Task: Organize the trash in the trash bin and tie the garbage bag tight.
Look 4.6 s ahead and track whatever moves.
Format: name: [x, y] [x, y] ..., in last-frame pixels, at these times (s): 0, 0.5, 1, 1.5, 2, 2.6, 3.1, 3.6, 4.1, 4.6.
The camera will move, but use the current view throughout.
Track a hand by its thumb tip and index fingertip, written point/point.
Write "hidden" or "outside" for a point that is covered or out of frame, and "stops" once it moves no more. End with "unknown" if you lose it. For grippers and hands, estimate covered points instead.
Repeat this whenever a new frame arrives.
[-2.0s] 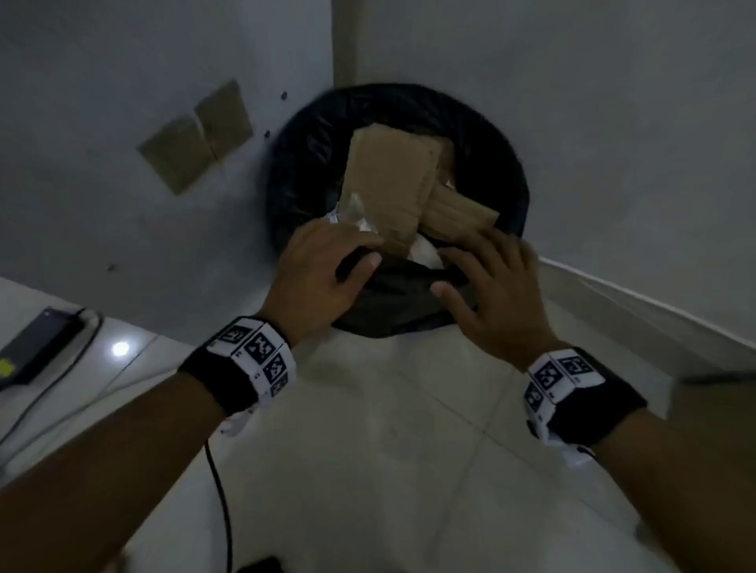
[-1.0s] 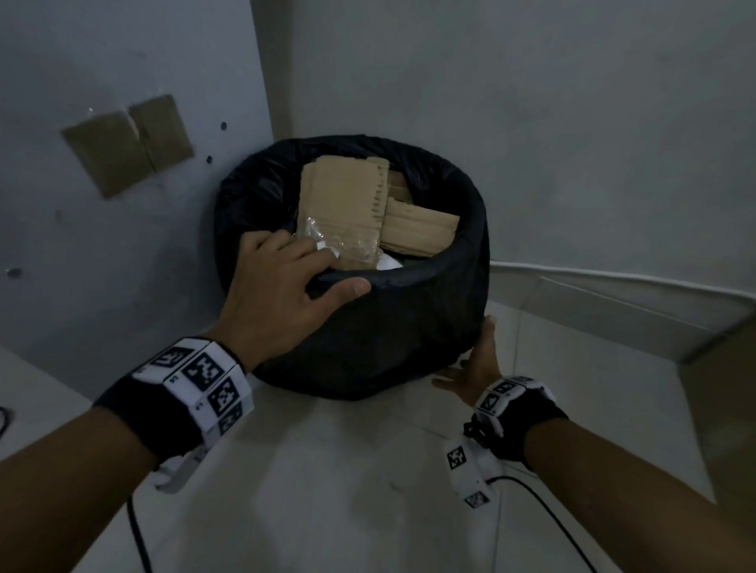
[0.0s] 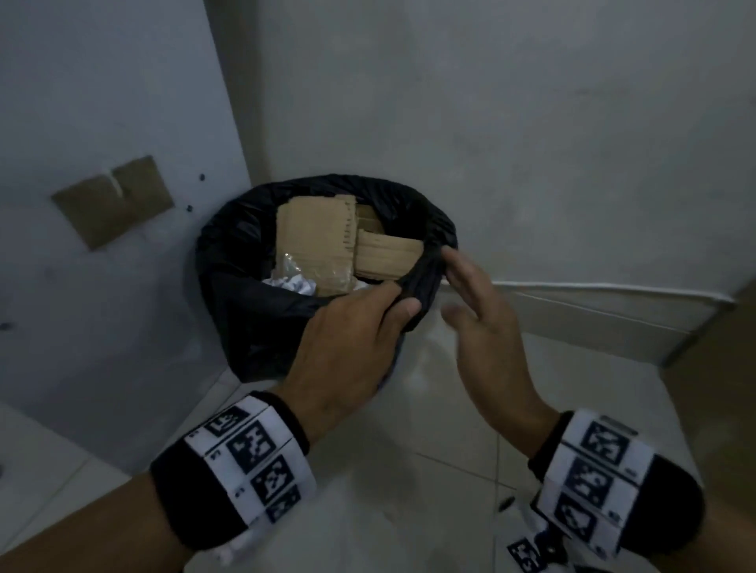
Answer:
black garbage bag with red drawstring: [289, 317] [338, 293] [365, 294] [377, 289] [368, 268] [367, 252] [411, 276] [362, 297] [393, 281] [321, 300]
blue perforated plastic trash bin: hidden [339, 362] [339, 362] [339, 362] [355, 355] [327, 361] [364, 374] [326, 376] [354, 376] [309, 366]
left hand: [413, 297]/[391, 326] [346, 251]/[332, 264] [385, 310]/[355, 233] [391, 304]/[337, 217] [362, 309]/[332, 277] [337, 248]/[324, 205] [398, 309]/[383, 279] [287, 300]/[303, 279] [373, 304]/[366, 310] [252, 264]/[243, 299]
right hand: [448, 299]/[439, 246] [378, 286]/[383, 310] [418, 254]/[421, 219] [443, 289]/[428, 306] [440, 220]/[441, 198] [389, 300]/[381, 301] [488, 259]/[472, 280] [476, 255]/[472, 268] [489, 244]/[493, 239] [380, 280]/[381, 300]

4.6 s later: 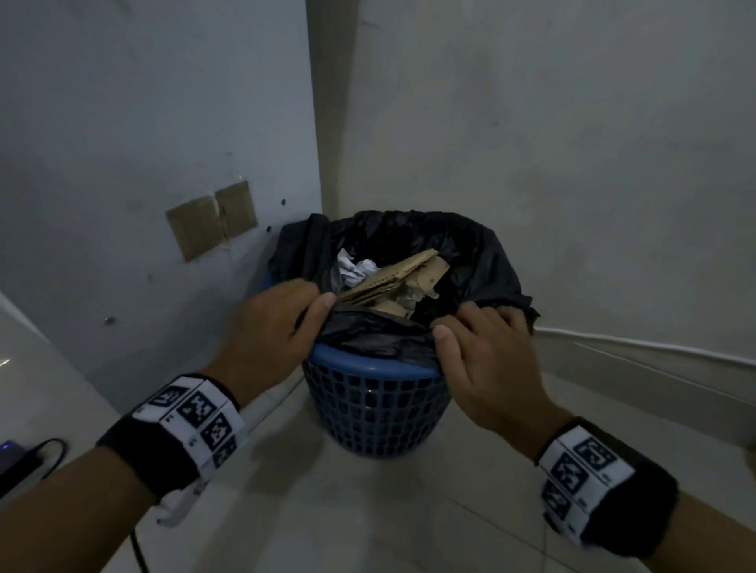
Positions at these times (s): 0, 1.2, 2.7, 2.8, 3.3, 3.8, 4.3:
black garbage bag with red drawstring: [390, 333] [440, 321] [400, 315] [390, 312] [416, 253] [413, 320] [377, 304]
blue perforated plastic trash bin: [378, 399] [394, 411] [373, 398] [369, 395] [395, 411] [381, 403] [367, 390]
left hand: [328, 291]/[314, 322] [415, 335]/[375, 358] [344, 315]/[334, 336] [318, 303]/[325, 300] [428, 339]/[423, 293] [348, 337]/[318, 361] [286, 299]/[297, 283]
right hand: [449, 319]/[443, 338] [506, 247]/[506, 236] [483, 257]/[471, 249] [450, 288]/[447, 304] [461, 313]/[450, 317] [510, 297]/[486, 309] [445, 289]/[436, 253]

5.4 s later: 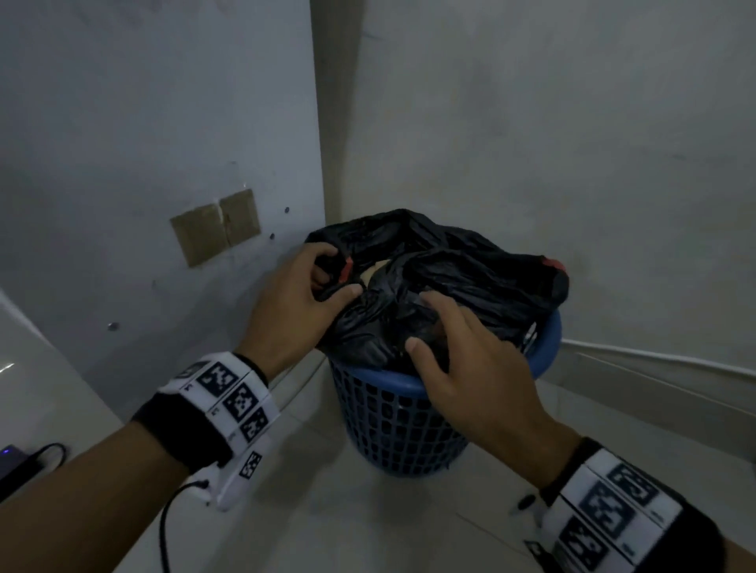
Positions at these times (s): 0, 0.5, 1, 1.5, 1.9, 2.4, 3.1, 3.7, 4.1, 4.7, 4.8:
black garbage bag with red drawstring: [419, 281] [394, 299] [366, 313] [371, 320] [406, 327] [403, 323] [455, 306] [431, 265] [433, 273] [429, 272] [423, 272]
left hand: [359, 284]/[339, 253] [345, 252]/[346, 270] [298, 200]/[317, 206] [279, 183]/[296, 209] [196, 167]/[237, 193] [316, 211]/[347, 218] [377, 215]/[396, 247] [553, 282]/[555, 258] [606, 322]/[582, 227] [581, 276]/[568, 321] [584, 275]/[547, 325]
right hand: [411, 337]/[417, 296] [405, 294]/[405, 257] [271, 257]/[295, 169] [267, 228]/[285, 254] [342, 245]/[358, 253] [355, 246]/[366, 240] [523, 267]/[524, 252] [549, 309]/[557, 328] [553, 280]/[558, 288] [618, 223]/[625, 239] [613, 232]/[635, 248]

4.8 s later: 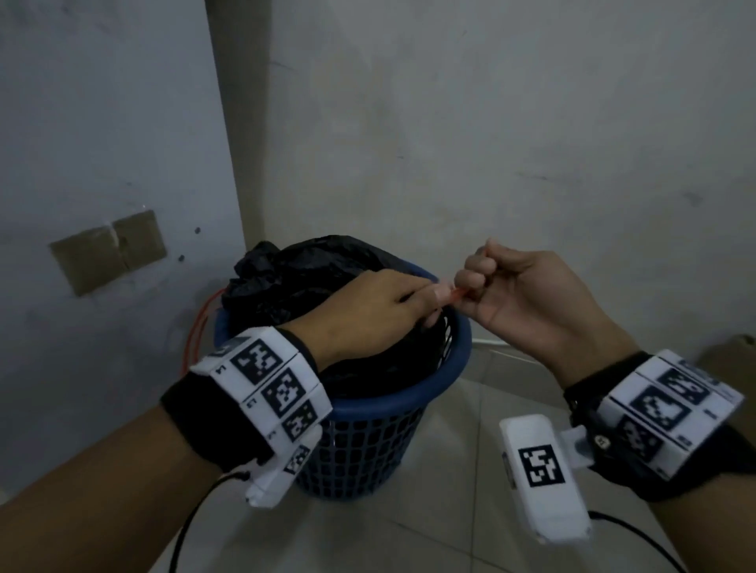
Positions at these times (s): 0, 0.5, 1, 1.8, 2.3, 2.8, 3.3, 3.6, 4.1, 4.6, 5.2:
black garbage bag with red drawstring: [321, 286] [367, 298] [349, 310] [341, 302] [354, 313] [345, 338] [343, 336] [342, 337] [360, 331] [368, 330] [360, 327]
left hand: [455, 281]/[431, 326] [373, 313]/[355, 313] [307, 279]/[304, 266] [278, 235]/[287, 247] [324, 224]/[306, 211] [370, 279]/[382, 224] [363, 235]/[370, 259] [355, 220]/[373, 252] [366, 278]/[364, 266] [364, 272]/[377, 245] [363, 289]/[364, 301]
right hand: [483, 242]/[496, 255] [436, 315]/[431, 328] [448, 288]/[453, 280] [427, 258]/[406, 258] [413, 237]/[400, 207] [366, 256]/[335, 216] [362, 263]/[382, 224] [355, 276]/[380, 268] [391, 249]/[379, 275] [385, 259]/[380, 292] [376, 269]/[382, 294]

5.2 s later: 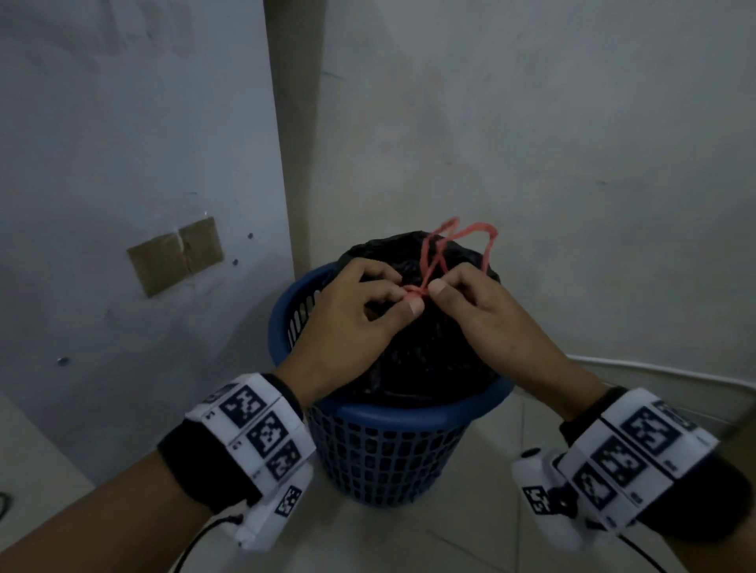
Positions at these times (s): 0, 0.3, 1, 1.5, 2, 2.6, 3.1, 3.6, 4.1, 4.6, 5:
black garbage bag with red drawstring: [413, 337] [395, 321] [389, 322] [390, 322] [400, 322] [405, 347] [388, 343] [378, 350] [400, 328] [396, 357] [397, 329]
left hand: [418, 299]/[418, 311] [355, 248]/[353, 293] [305, 254]/[290, 287] [297, 221]/[300, 263] [370, 251]/[396, 237] [433, 301]/[446, 320] [389, 241]/[414, 263] [396, 245]/[411, 264] [390, 288]/[405, 276] [389, 309]/[404, 317] [369, 296]/[369, 319]
right hand: [430, 279]/[436, 304] [452, 271]/[472, 308] [465, 291]/[486, 327] [485, 323]/[481, 340] [481, 283]/[465, 288] [424, 240]/[424, 234] [389, 273]/[393, 249] [387, 294]/[386, 313] [426, 267]/[415, 306] [388, 308]/[394, 350] [437, 296]/[438, 300]

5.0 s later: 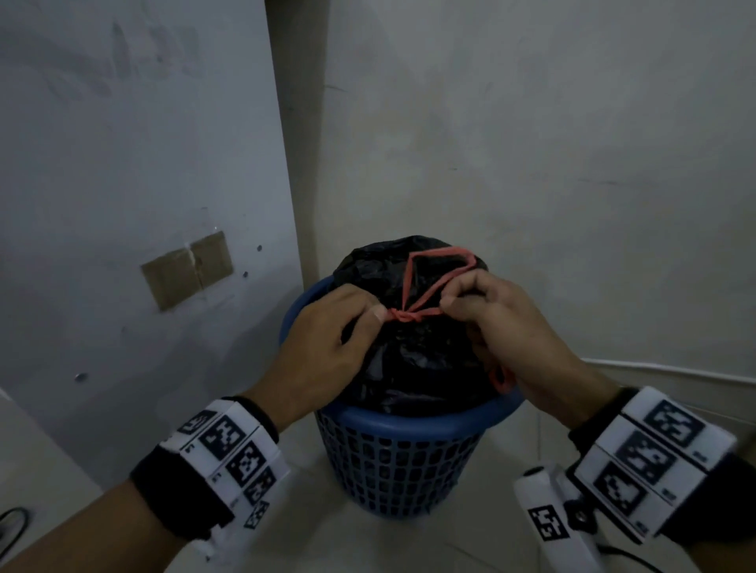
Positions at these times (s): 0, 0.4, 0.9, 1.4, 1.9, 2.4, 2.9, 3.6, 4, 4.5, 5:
black garbage bag with red drawstring: [408, 337] [411, 334] [412, 370] [406, 359] [401, 344] [412, 349] [405, 364] [383, 333] [373, 339] [383, 328] [384, 325]
blue perforated plastic trash bin: [399, 458] [399, 458] [399, 458] [399, 458] [399, 458] [399, 458] [399, 458] [399, 458] [392, 445] [429, 473] [444, 489]
left hand: [379, 305]/[379, 328] [353, 299]/[349, 325] [419, 329]/[428, 326] [399, 308]/[419, 308] [374, 281]/[404, 313] [401, 306]/[392, 338] [401, 317]/[393, 364] [397, 335]/[384, 326] [302, 296]/[308, 320] [293, 315]/[324, 372] [282, 308]/[355, 357]
right hand: [447, 302]/[448, 307] [490, 297]/[495, 297] [394, 319]/[397, 274] [385, 324]/[422, 353] [369, 380]/[378, 313] [433, 300]/[424, 308] [401, 340]/[415, 344] [388, 349]/[373, 304] [363, 360]/[384, 283] [361, 344]/[407, 281] [374, 328]/[410, 326]

